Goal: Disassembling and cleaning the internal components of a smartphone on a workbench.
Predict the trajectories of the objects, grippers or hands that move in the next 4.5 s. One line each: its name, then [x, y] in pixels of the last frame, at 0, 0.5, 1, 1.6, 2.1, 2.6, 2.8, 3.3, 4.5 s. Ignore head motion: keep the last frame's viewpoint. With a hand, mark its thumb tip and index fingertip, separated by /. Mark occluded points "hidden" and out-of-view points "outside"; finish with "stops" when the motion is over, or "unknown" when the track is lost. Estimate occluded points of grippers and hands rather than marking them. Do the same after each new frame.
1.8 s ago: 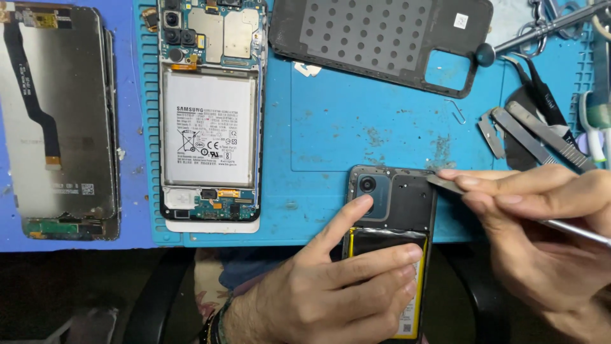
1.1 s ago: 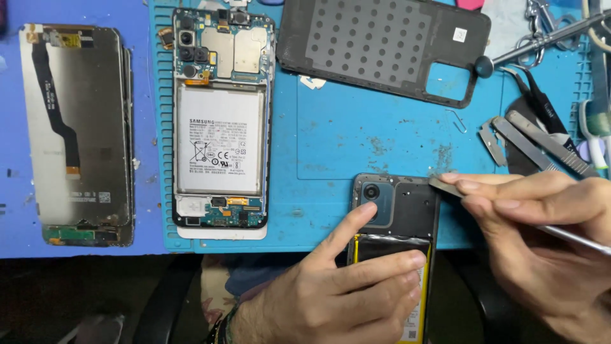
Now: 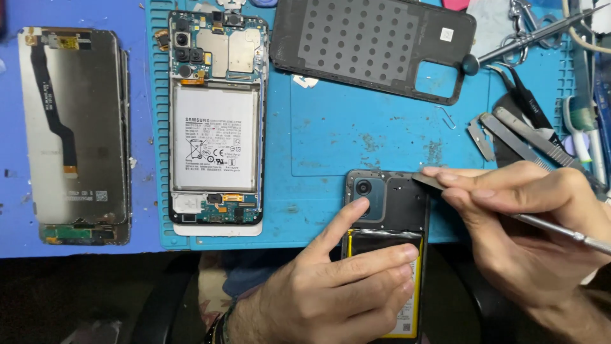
metal spatula pry tool: [530, 219] [525, 215] [523, 209] [534, 214] [529, 218] [528, 224] [524, 223] [525, 220] [514, 215]
right hand: [450, 193]/[500, 201] [453, 198]/[504, 197] [452, 197]/[500, 196] [463, 194]/[514, 193] [460, 201]/[511, 198] [454, 199]/[506, 204] [446, 197]/[498, 207] [447, 200]/[498, 206] [435, 193]/[484, 204]

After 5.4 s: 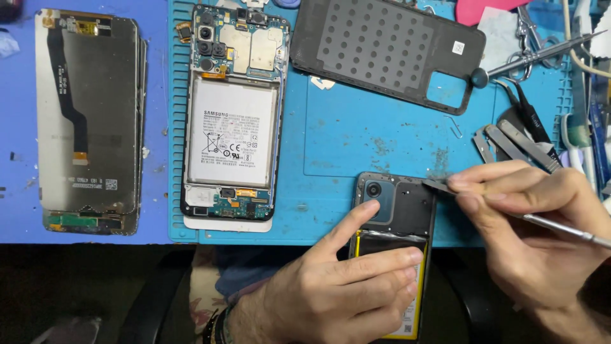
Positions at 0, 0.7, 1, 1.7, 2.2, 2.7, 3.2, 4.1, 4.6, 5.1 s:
metal spatula pry tool: [535, 219] [526, 224] [541, 240] [551, 255] [553, 247] [530, 241] [532, 240] [536, 239] [533, 245] [530, 243]
black phone with yellow-edged battery: [391, 262] [390, 261] [373, 216] [376, 229] [398, 283] [391, 283] stops
left hand: [407, 295]/[401, 299] [404, 300]/[401, 297] [353, 217]/[363, 188] [371, 255]/[365, 195] [411, 322]/[419, 316] [410, 309]/[402, 312] stops
right hand: [465, 202]/[515, 207] [441, 205]/[481, 218] [448, 206]/[483, 231] [441, 220]/[472, 246] [451, 216]/[492, 238] [444, 212]/[491, 228] [446, 209]/[493, 222] [455, 205]/[501, 223] [452, 214]/[496, 226] [450, 210]/[499, 225]

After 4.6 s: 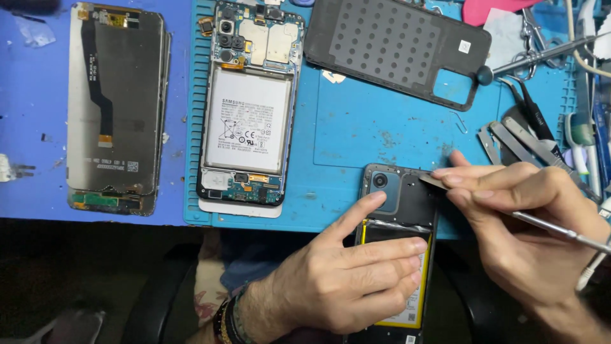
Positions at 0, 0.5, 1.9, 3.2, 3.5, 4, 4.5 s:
metal spatula pry tool: [530, 219] [525, 217] [519, 218] [525, 213] [526, 218] outside [558, 210]
green and white toothbrush: [579, 161] [579, 161] [579, 161] [579, 161] [579, 161] [579, 161] [607, 182]
left hand: [411, 282]/[405, 284] [411, 281]/[405, 282] [411, 281]/[404, 284] [409, 283]/[405, 284] [408, 281]/[405, 283] [410, 278]/[407, 282] [419, 290]/[425, 286]
right hand: [454, 194]/[496, 202] [453, 190]/[498, 201] [436, 192]/[478, 204] [435, 193]/[477, 205] [437, 192]/[482, 204] [603, 182]/[564, 190] [573, 162]/[585, 136]

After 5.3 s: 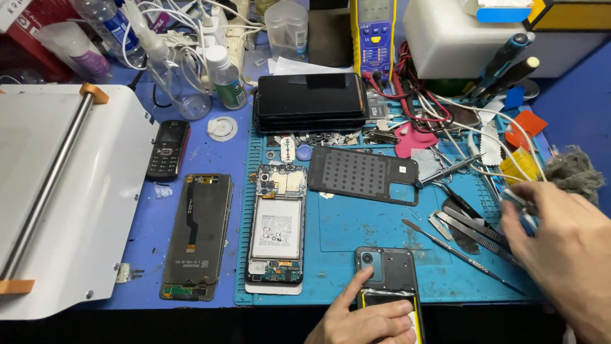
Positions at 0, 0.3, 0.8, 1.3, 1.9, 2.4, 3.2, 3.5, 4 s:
green and white toothbrush: [528, 220] [504, 266] [479, 289] [456, 249] [462, 253] [453, 228] [444, 264] [432, 273] [514, 228]
right hand: [511, 207]/[522, 190] [470, 270]/[487, 257] [461, 299]/[454, 279] [445, 256]/[440, 245] [437, 252]/[445, 250] [428, 226]/[435, 226] [420, 269]/[421, 265] [415, 280]/[418, 274] [521, 238]/[518, 220]

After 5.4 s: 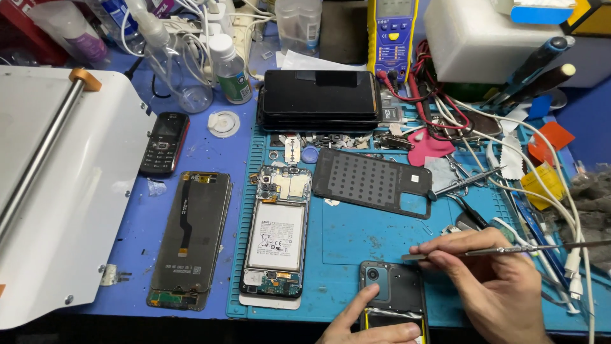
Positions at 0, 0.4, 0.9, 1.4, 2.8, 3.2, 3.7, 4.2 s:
metal spatula pry tool: [498, 250] [481, 262] [469, 261] [460, 268] [450, 284] [448, 285] [450, 295] [450, 309]
left hand: outside/[411, 323] [398, 339]/[379, 286] outside outside outside stops
right hand: [436, 262]/[446, 251] [416, 267]/[432, 268] [428, 260]/[454, 259] [437, 272]/[457, 264] [413, 281]/[441, 279] [411, 280]/[438, 278] [412, 283]/[434, 286] [409, 296]/[430, 295]

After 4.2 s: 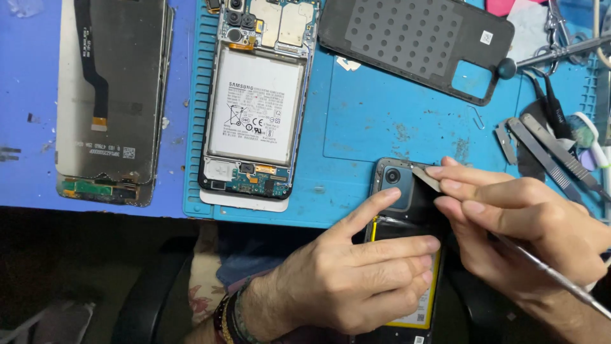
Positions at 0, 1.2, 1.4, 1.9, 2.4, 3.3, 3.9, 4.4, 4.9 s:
metal spatula pry tool: [516, 247] [518, 240] [521, 237] [520, 230] [528, 227] [523, 225] [528, 233] [529, 229] [542, 221]
right hand: [442, 207]/[483, 217] [447, 201]/[491, 218] [449, 197]/[492, 215] [444, 194]/[491, 210] [452, 196]/[497, 210] [445, 191]/[493, 204] [459, 196]/[506, 214] [457, 194]/[505, 211] [461, 186]/[517, 208]

